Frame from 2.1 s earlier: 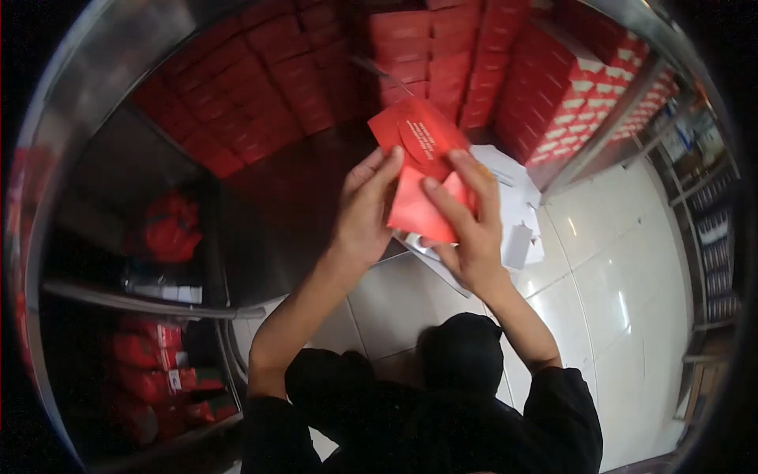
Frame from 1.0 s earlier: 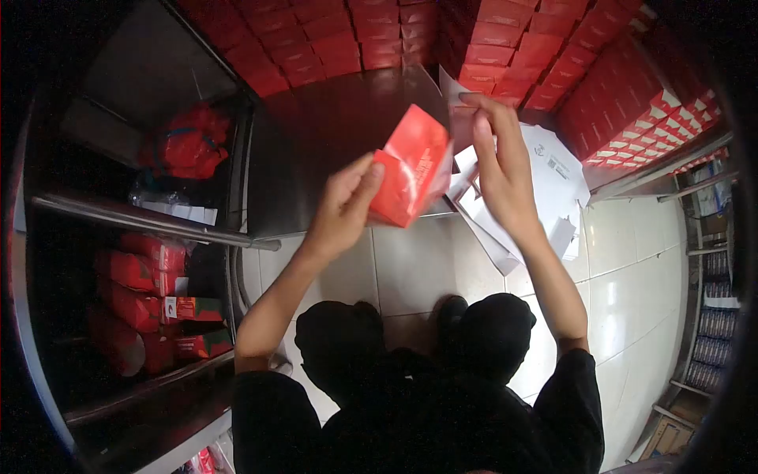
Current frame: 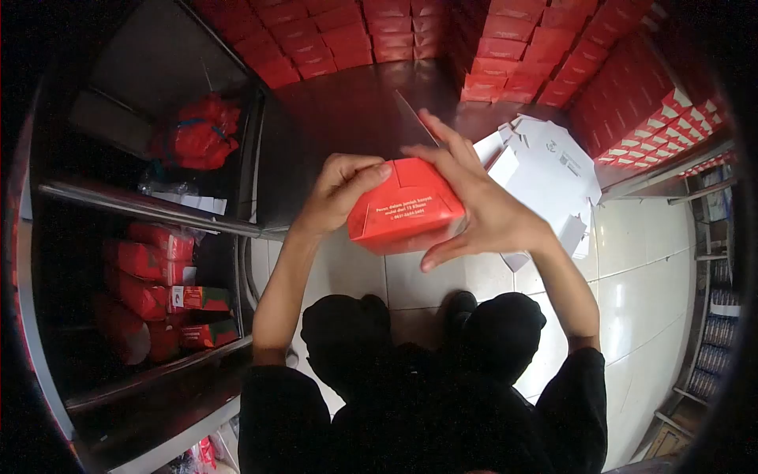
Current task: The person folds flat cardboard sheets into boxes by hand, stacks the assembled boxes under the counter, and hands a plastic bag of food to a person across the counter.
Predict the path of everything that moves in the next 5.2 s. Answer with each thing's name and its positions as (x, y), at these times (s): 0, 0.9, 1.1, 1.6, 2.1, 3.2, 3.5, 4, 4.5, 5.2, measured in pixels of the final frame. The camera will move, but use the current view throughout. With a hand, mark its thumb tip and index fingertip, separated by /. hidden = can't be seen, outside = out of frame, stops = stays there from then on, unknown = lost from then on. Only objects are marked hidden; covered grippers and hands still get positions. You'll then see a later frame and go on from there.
red and white cardboard food box: (406, 204) (341, 200) (360, 157) (347, 168) (413, 187) (358, 195) (362, 188) (347, 161) (373, 173) (376, 182)
left hand: (387, 167)/(389, 191) (338, 166)/(357, 141) (340, 176)/(354, 141) (360, 189)/(369, 177) (400, 225)/(409, 214) (348, 220)/(349, 215) (345, 223)/(353, 216) (296, 141)/(286, 131) (329, 171)/(324, 169) (322, 157)/(331, 174)
right hand: (419, 229)/(419, 159) (382, 237)/(391, 197) (377, 232)/(384, 199) (398, 245)/(383, 220) (442, 158)/(432, 97) (383, 216)/(381, 202) (391, 213)/(392, 208) (381, 152)/(392, 101) (427, 152)/(417, 139) (420, 150)/(414, 165)

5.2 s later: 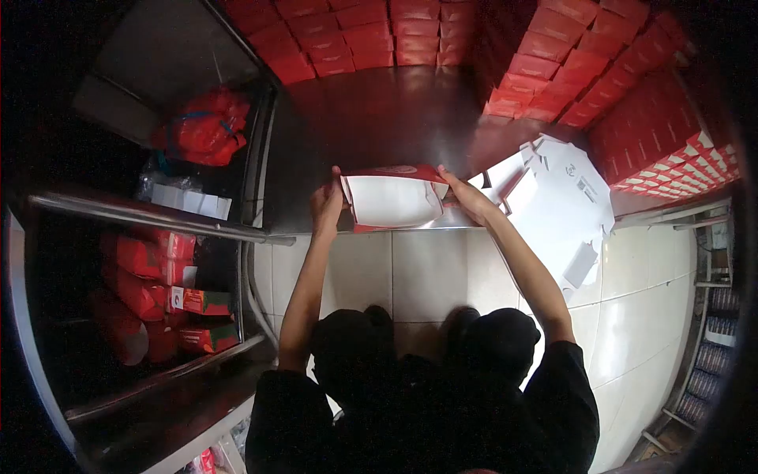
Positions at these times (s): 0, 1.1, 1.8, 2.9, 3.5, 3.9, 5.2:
red and white cardboard food box: (393, 198) (387, 199) (384, 201) (404, 193) (386, 307) (383, 303) (390, 154)
left hand: (339, 168)/(345, 185) (355, 199)/(362, 180) (369, 233)/(366, 193) (315, 209)/(337, 201) (377, 343)/(334, 304) (329, 324)/(315, 291) (310, 82)/(332, 80)
right hand: (442, 168)/(433, 180) (415, 191)/(420, 162) (415, 219)/(406, 184) (447, 175)/(453, 145) (493, 282)/(453, 224) (462, 291)/(430, 218) (455, 254)/(430, 221)

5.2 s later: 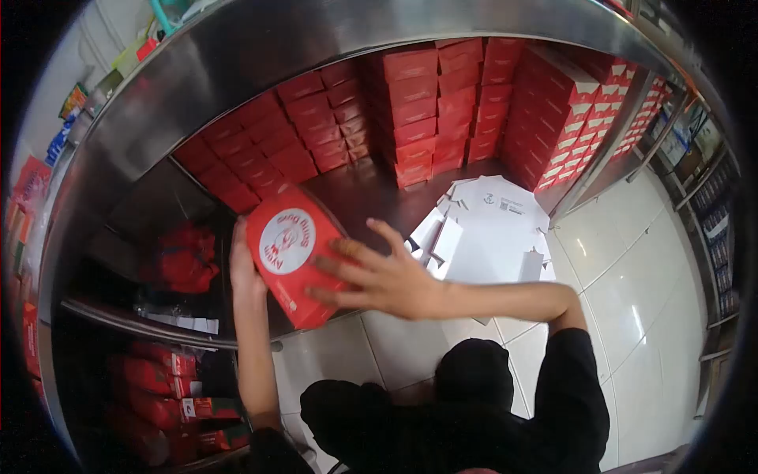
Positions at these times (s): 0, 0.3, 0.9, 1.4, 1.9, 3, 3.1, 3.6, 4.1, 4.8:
red and white cardboard food box: (296, 255) (303, 271) (406, 67) (409, 40) hidden hidden hidden hidden hidden hidden
red and white cardboard food box: (486, 237) (486, 237) (486, 237) (486, 237) (484, 241) (351, 187) (333, 192) (350, 253) (349, 281) (354, 273)
left hand: (241, 219)/(255, 213) (300, 188)/(323, 184) (371, 206)/(394, 221) (423, 223)/(426, 232) (536, 262)/(523, 259) (359, 213)/(377, 198) (364, 234)/(379, 217) (310, 276)/(328, 275) (314, 288)/(310, 306) (284, 275)/(268, 264)
right hand: (357, 306)/(314, 287) (400, 266)/(346, 234) (393, 79)/(376, 55) (412, 55)/(409, 28) (555, 264)/(533, 270) (402, 276)/(396, 222) (394, 257)/(385, 213) (356, 211)/(345, 207) (345, 267)/(347, 258) (363, 280)/(366, 227)

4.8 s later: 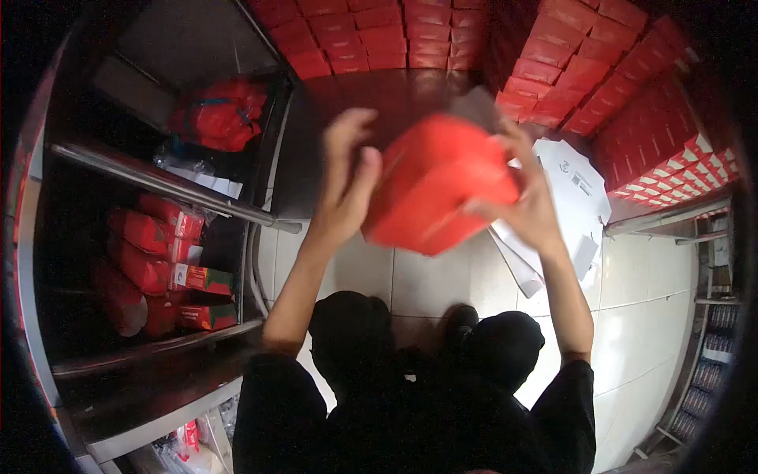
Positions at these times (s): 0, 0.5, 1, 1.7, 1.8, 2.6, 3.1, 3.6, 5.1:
red and white cardboard food box: (438, 181) (421, 155) (394, 169) (395, 184) (388, 185) (393, 153) (390, 164) (396, 186) (387, 187)
left hand: (373, 151)/(352, 131) (377, 173)/(392, 154) (395, 189)/(405, 177) (387, 218)/(370, 217) (389, 217)/(377, 216) (344, 158)/(324, 121) (338, 139)/(321, 126) (335, 163)/(347, 177) (370, 199)/(369, 168)
right hand: (470, 197)/(493, 137) (420, 226)/(425, 198) (425, 221)/(421, 206) (426, 191)/(427, 176) (420, 192)/(418, 179) (397, 225)/(407, 213) (429, 139)/(432, 110) (439, 167)/(440, 174) (426, 193)/(414, 159)

